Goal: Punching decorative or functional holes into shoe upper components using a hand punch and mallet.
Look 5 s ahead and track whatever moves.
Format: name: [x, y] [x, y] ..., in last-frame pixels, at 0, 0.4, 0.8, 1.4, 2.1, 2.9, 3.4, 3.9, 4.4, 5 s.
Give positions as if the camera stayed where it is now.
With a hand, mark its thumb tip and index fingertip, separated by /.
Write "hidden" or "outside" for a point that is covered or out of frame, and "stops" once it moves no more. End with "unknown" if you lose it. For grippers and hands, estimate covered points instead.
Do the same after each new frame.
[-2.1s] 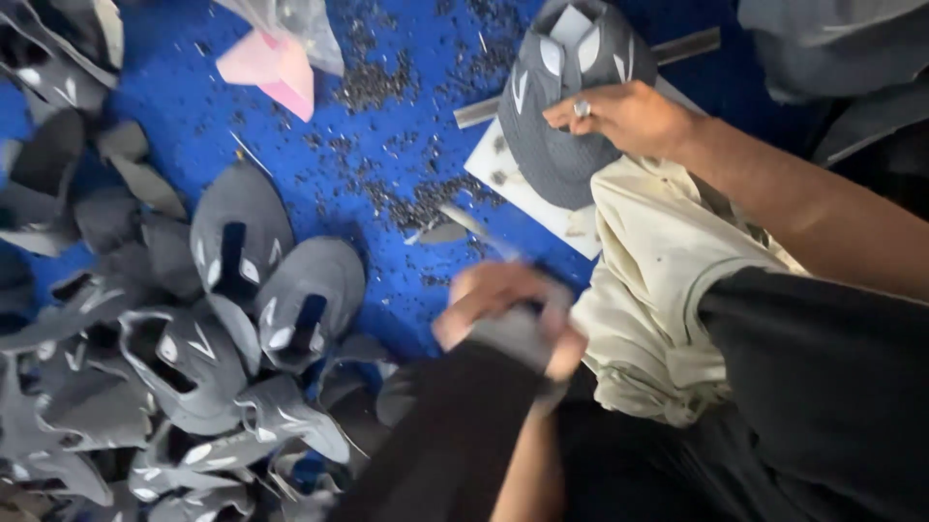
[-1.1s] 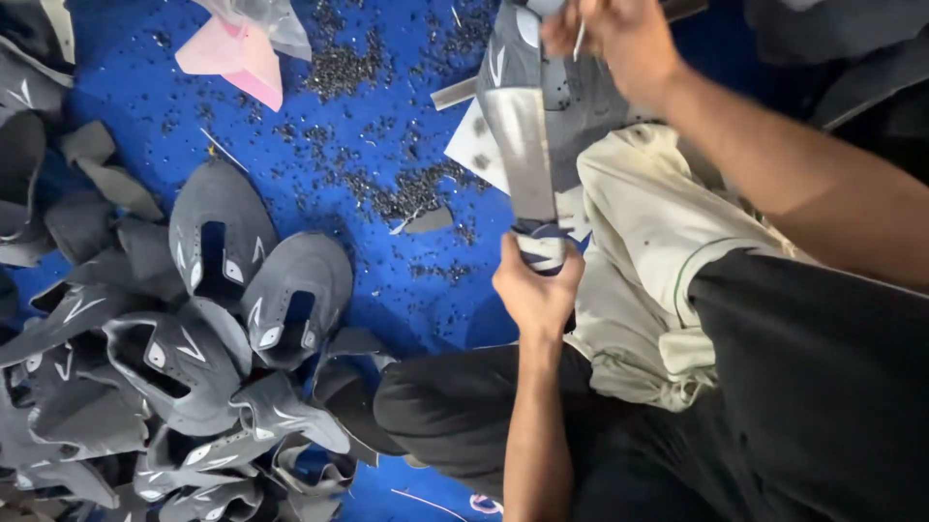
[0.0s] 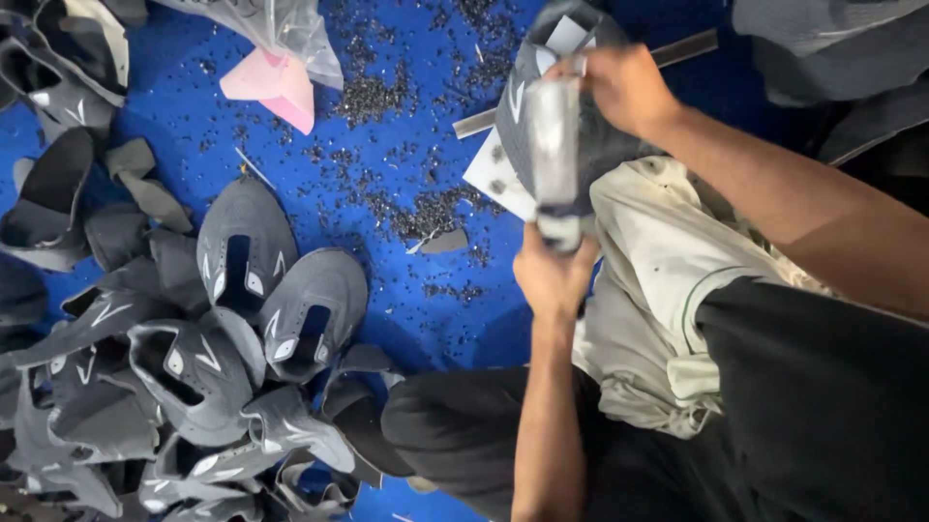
flat metal bar mallet with cloth-wrapped handle: [556, 181] [485, 350] [476, 251] [513, 215] [449, 261] [512, 198] [530, 164] [554, 358] stops
small steel hole punch: [581, 67] [576, 30] [541, 83] [539, 94] [545, 60] [553, 53] [600, 42] [648, 30] [668, 63] [666, 128]
gray shoe upper with white markings: hidden hidden hidden hidden hidden hidden outside outside outside [582, 180]
left hand: [587, 235]/[551, 222] [566, 237]/[531, 231] [541, 283]/[516, 287] [551, 251]/[525, 248] [544, 267]/[508, 270] [559, 238]/[529, 241] [557, 230]/[521, 218] [522, 130]/[487, 136] [458, 17]/outside [536, 161]/[474, 137]
right hand: [574, 77]/[554, 71] [575, 46]/[563, 47] [539, 78]/[532, 81] [541, 115]/[524, 113] [537, 51]/[532, 60] [556, 72]/[547, 70] [543, 67]/[528, 61] [626, 41]/[630, 24] [655, 60]/[631, 67] [621, 129]/[622, 101]

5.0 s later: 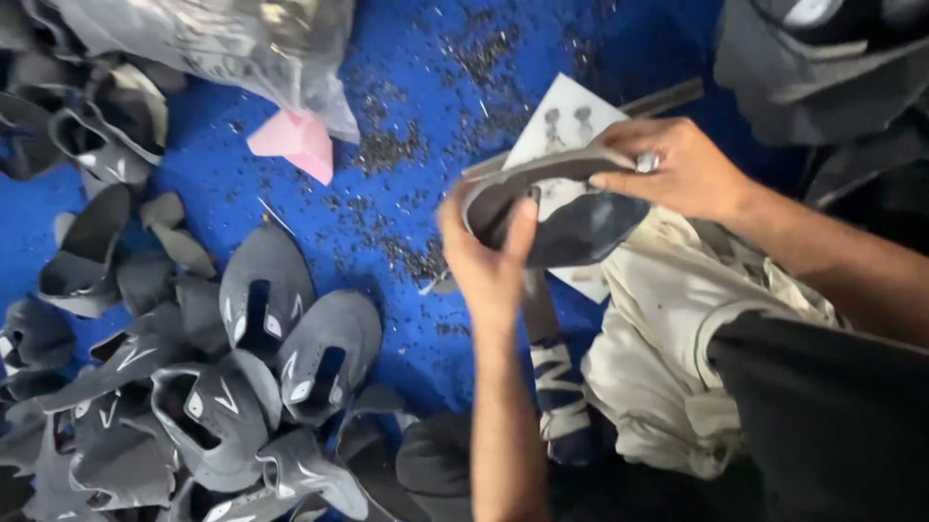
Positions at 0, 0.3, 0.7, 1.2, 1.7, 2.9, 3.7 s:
flat metal bar mallet with cloth-wrapped handle: [553, 365] [553, 365] [553, 365] [553, 365] [553, 365] [399, 440] [468, 421]
small steel hole punch: [646, 162] [636, 177] [625, 194] [668, 99] [665, 98] [563, 150] [561, 123]
gray shoe upper with white markings: [555, 207] [525, 65] [545, 154] [538, 142] stops
left hand: [523, 196]/[470, 179] [480, 110]/[489, 72] [551, 240]/[569, 199] [513, 192]/[481, 180] [500, 174]/[478, 156] [537, 353]/[469, 310] [536, 320]/[486, 315]

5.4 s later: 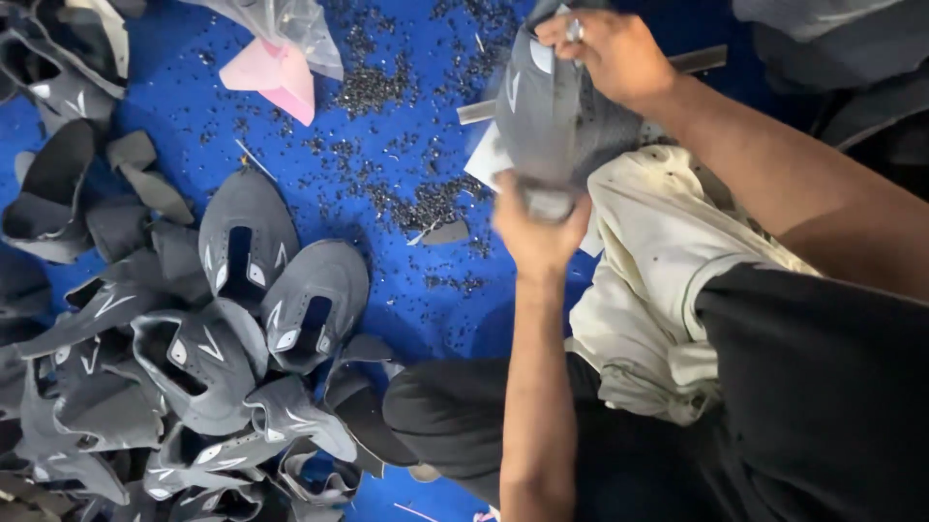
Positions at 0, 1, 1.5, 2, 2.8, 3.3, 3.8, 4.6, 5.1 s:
flat metal bar mallet with cloth-wrapped handle: [547, 145] [410, 216] [516, 185] [522, 169] [390, 393] [543, 334] [540, 356] stops
small steel hole punch: [573, 32] [534, 53] [546, 74] [547, 44] [550, 27] outside outside [600, 73] [652, 134]
gray shoe upper with white markings: [569, 101] [569, 101] [569, 101] [569, 101] [569, 101] [569, 101] [186, 154] hidden hidden
gray shoe upper with white markings: hidden hidden hidden hidden hidden hidden hidden [459, 259] [568, 195]
gray shoe upper with white markings: hidden hidden hidden hidden hidden hidden hidden [455, 82] [333, 106]
left hand: [578, 197]/[535, 194] [521, 253]/[489, 250] [557, 240]/[522, 234] [566, 225]/[534, 221] [525, 252]/[474, 257] [545, 316]/[507, 311] [454, 125]/[429, 112] [450, 284]/[420, 270] [513, 198]/[498, 189]
right hand: [575, 33]/[556, 29] [536, 44]/[532, 53] [542, 88]/[528, 85] [545, 67]/[528, 62] outside/[529, 13] outside outside [554, 92]/[568, 11] [611, 185]/[589, 105]

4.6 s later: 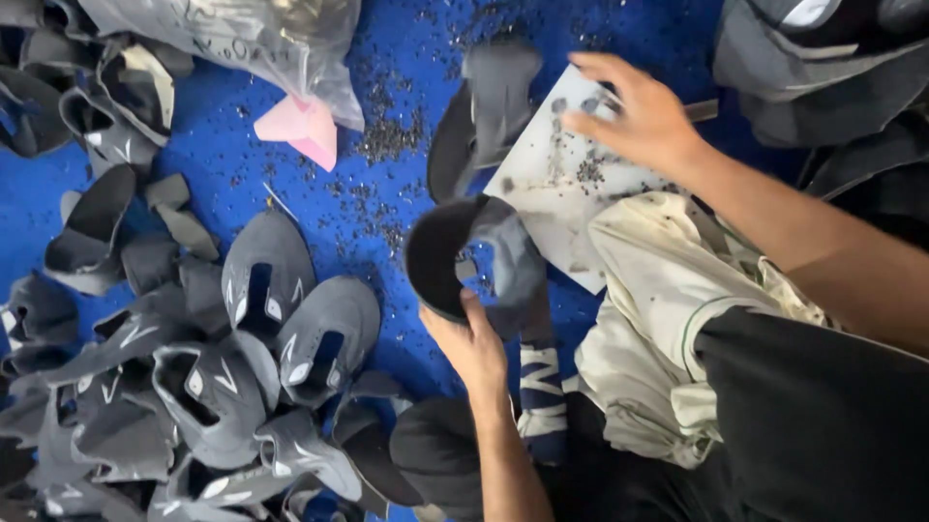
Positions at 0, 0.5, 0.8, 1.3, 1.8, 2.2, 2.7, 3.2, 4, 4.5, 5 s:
flat metal bar mallet with cloth-wrapped handle: [540, 370] [540, 370] [540, 370] [540, 370] [543, 307] [475, 269] [549, 242] [571, 207] [553, 203] [556, 198] [569, 187]
small steel hole punch: [607, 109] [653, 160] [644, 166] [633, 174] [599, 122] [593, 127] [614, 101] [614, 97] [613, 92] [614, 75] [613, 70]
gray shoe upper with white markings: [476, 264] [572, 196] [564, 38] [574, 135] [589, 137] stops
gray shoe upper with white markings: [482, 116] [381, 122] stops
left hand: [468, 294]/[441, 281] [527, 212]/[515, 205] [501, 88]/[524, 34] [586, 259]/[593, 207] [569, 355]/[517, 325] [561, 341]/[494, 300] [586, 295]/[557, 293] [596, 265]/[565, 263] [592, 263]/[564, 261] [595, 252]/[571, 246] [602, 248]/[571, 240]
right hand: [566, 123]/[580, 58] [617, 204]/[597, 136] [624, 77]/[607, 33] [653, 190]/[615, 140] [591, 128]/[588, 128] [596, 140]/[592, 141] [611, 73]/[593, 88] [598, 157]/[578, 146] [617, 64]/[606, 79] [609, 65]/[599, 79] [611, 75]/[603, 81]

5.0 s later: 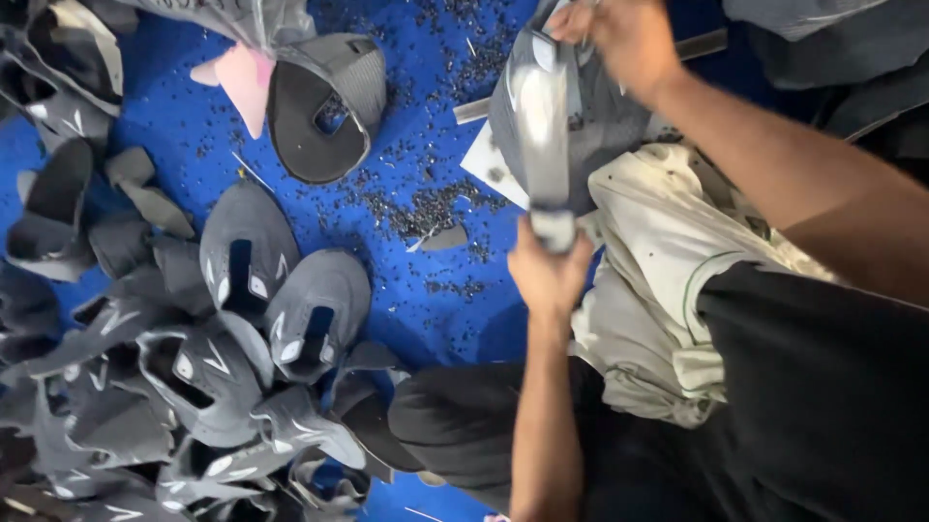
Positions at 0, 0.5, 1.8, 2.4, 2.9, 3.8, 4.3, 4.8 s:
flat metal bar mallet with cloth-wrapped handle: [547, 167] [414, 442] [487, 173] [453, 284] [544, 354] [547, 346] stops
small steel hole punch: [588, 22] [531, 67] [542, 33] [550, 31] [583, 41] [666, 66] [646, 124] [631, 166]
gray shoe upper with white markings: [327, 106] [327, 106] [327, 106] [327, 106] [327, 106] [401, 122] [536, 100] [565, 105]
left hand: [584, 226]/[551, 219] [550, 303]/[516, 318] [553, 231]/[505, 226] [535, 236]/[476, 235] [546, 334]/[516, 328] [456, 172]/[455, 160] [474, 102]/[462, 97] [538, 200]/[566, 159]
right hand: [586, 27]/[578, 35] [523, 78]/[518, 80] [536, 15]/[531, 22] [547, 3]/[531, 15] unknown

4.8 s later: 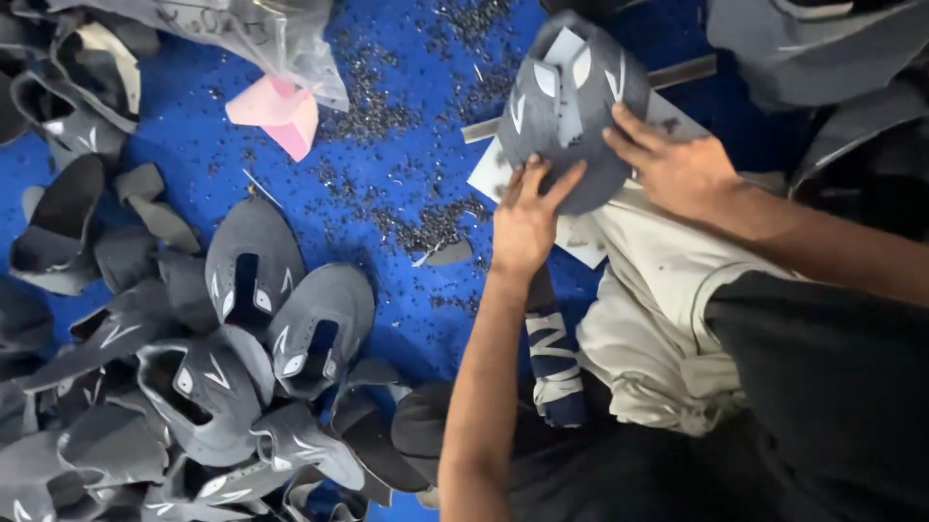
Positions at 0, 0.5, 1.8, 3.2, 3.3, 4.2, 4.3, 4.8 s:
flat metal bar mallet with cloth-wrapped handle: [553, 345] [537, 292] [386, 305] [470, 333] [497, 317] [558, 165] [536, 170] [549, 174]
small steel hole punch: [634, 174] [595, 62] [589, 69] [586, 85] [588, 106] [596, 41] [595, 26] [597, 37]
left hand: [544, 207]/[571, 166] [566, 292]/[515, 262] [549, 303]/[493, 289] [559, 305]/[477, 272] [583, 257]/[534, 240] [595, 225]/[563, 223] [589, 231]/[556, 227] [585, 229]/[557, 226]
right hand: [651, 184]/[619, 147] [586, 82]/[576, 78] [580, 77]/[578, 87] [588, 94]/[564, 87] [598, 102]/[576, 96] [590, 52]/[571, 53] [596, 3]/[581, 20] [586, 48]/[585, 59]

